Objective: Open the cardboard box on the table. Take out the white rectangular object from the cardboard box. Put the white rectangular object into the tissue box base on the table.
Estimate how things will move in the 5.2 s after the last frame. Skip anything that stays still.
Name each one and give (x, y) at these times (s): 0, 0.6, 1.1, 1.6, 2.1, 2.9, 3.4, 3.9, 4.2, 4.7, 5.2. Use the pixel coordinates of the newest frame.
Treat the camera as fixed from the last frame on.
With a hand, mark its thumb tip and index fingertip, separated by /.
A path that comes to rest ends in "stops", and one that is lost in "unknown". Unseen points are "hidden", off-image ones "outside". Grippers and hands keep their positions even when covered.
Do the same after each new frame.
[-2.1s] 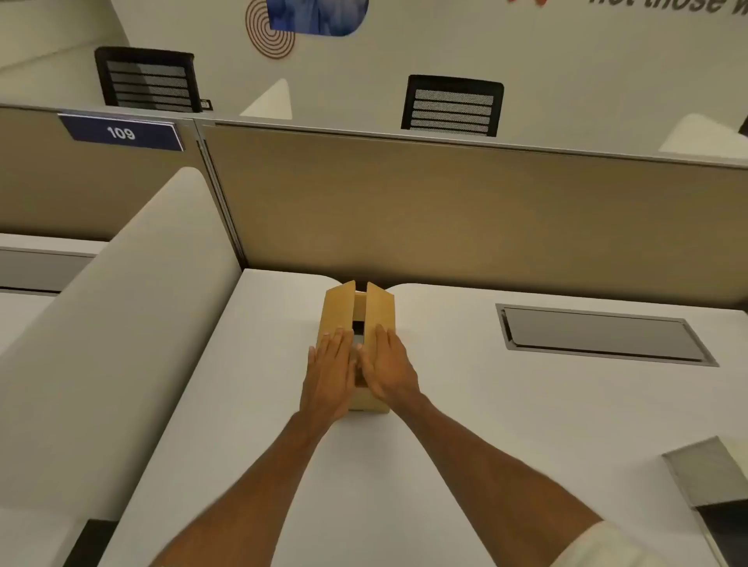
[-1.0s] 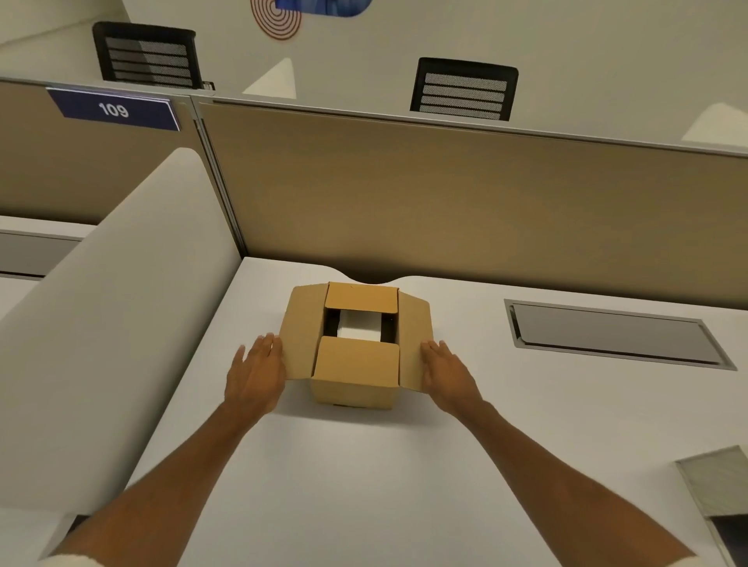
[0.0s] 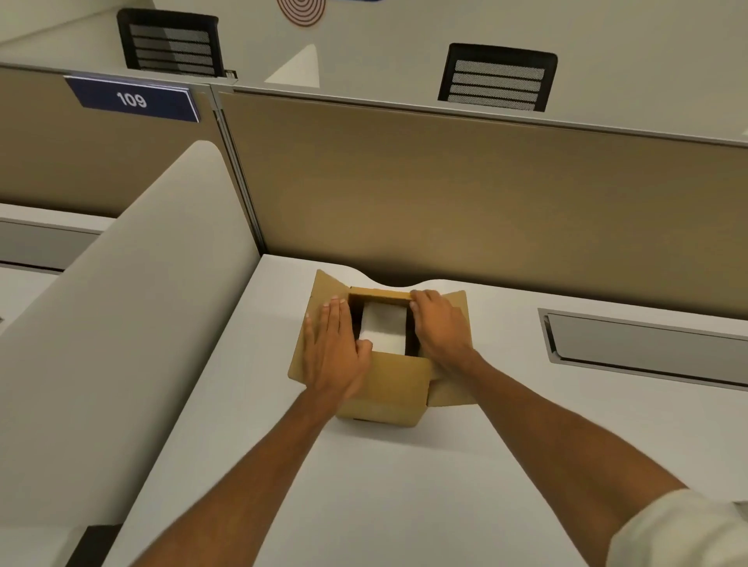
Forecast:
brown cardboard box: (383, 357) (382, 356) (383, 361) (382, 358) (384, 359) (384, 359) (383, 362) (369, 353) (373, 345) (367, 344) (367, 344)
white stack of tissues: (383, 334) (383, 334) (383, 334) (373, 351) (374, 352) (370, 351) (365, 346) (402, 339) (485, 366) outside outside
left hand: (363, 337)/(340, 298) (372, 430)/(334, 347) (374, 436)/(333, 352) (373, 436)/(330, 350) (374, 436)/(331, 350) (374, 437)/(332, 350) (373, 441)/(333, 351) (373, 434)/(346, 364) (382, 394)/(383, 369) (563, 434)/(566, 460) outside
right hand: (415, 301)/(414, 289) (392, 307)/(402, 283) (388, 312)/(398, 282) (371, 345)/(399, 351) (365, 352)/(390, 356) (364, 354)/(379, 356) (355, 344)/(370, 343) (387, 324)/(398, 316) (461, 344)/(467, 337) (656, 446)/(629, 437) outside

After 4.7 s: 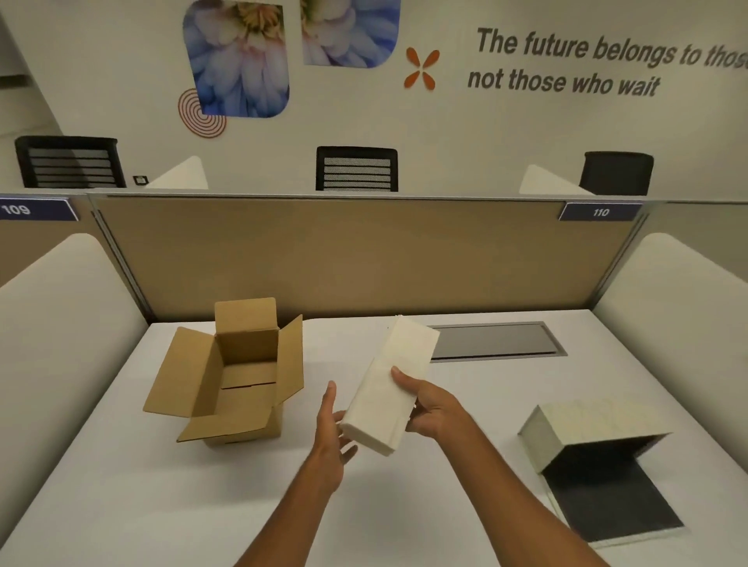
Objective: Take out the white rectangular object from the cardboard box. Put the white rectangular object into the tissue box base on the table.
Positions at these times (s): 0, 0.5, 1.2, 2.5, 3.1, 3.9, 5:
white stack of tissues: (390, 385) (525, 431) (568, 476) (646, 495) stops
left hand: (336, 385)/(358, 411) (495, 455)/(479, 456) (519, 470)/(500, 459) (611, 494)/(562, 494) (595, 487)/(553, 493) (589, 462)/(550, 482) (570, 460)/(552, 483)
right hand: (385, 375)/(390, 382) (502, 418)/(503, 420) (603, 454)/(601, 453) (670, 481)/(675, 482) (666, 479)/(677, 481) (672, 452)/(673, 477) (684, 450)/(678, 481)

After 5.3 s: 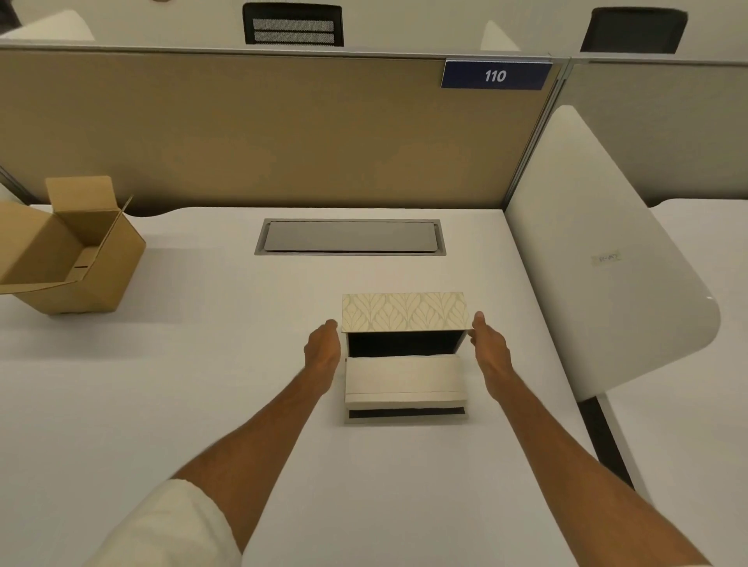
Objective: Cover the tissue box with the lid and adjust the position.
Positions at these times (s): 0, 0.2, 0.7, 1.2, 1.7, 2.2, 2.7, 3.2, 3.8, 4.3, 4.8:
white stack of tissues: (404, 381) (404, 381) (404, 381) (413, 395) (408, 384) (409, 383) (410, 395) (409, 400) hidden hidden hidden
patterned tissue box with hinged lid: (404, 339) (406, 340) (409, 356) (408, 360) (407, 350) (407, 350) (409, 362) (408, 363) (410, 369) (410, 375) (408, 380)
left hand: (333, 326)/(342, 338) (338, 324)/(348, 334) (326, 348)/(345, 355) (346, 342)/(346, 374) (345, 327)/(340, 373) (348, 326)/(347, 368) (347, 331)/(363, 361) (353, 336)/(364, 367) (355, 356)/(365, 366) (346, 375)/(352, 387) (332, 372)/(341, 383)
right hand: (479, 314)/(469, 326) (476, 315)/(465, 329) (483, 335)/(476, 361) (477, 337)/(466, 374) (460, 338)/(474, 362) (459, 339)/(468, 356) (471, 339)/(468, 367) (462, 332)/(454, 357) (464, 362)/(455, 369) (471, 375)/(464, 396) (478, 374)/(489, 385)

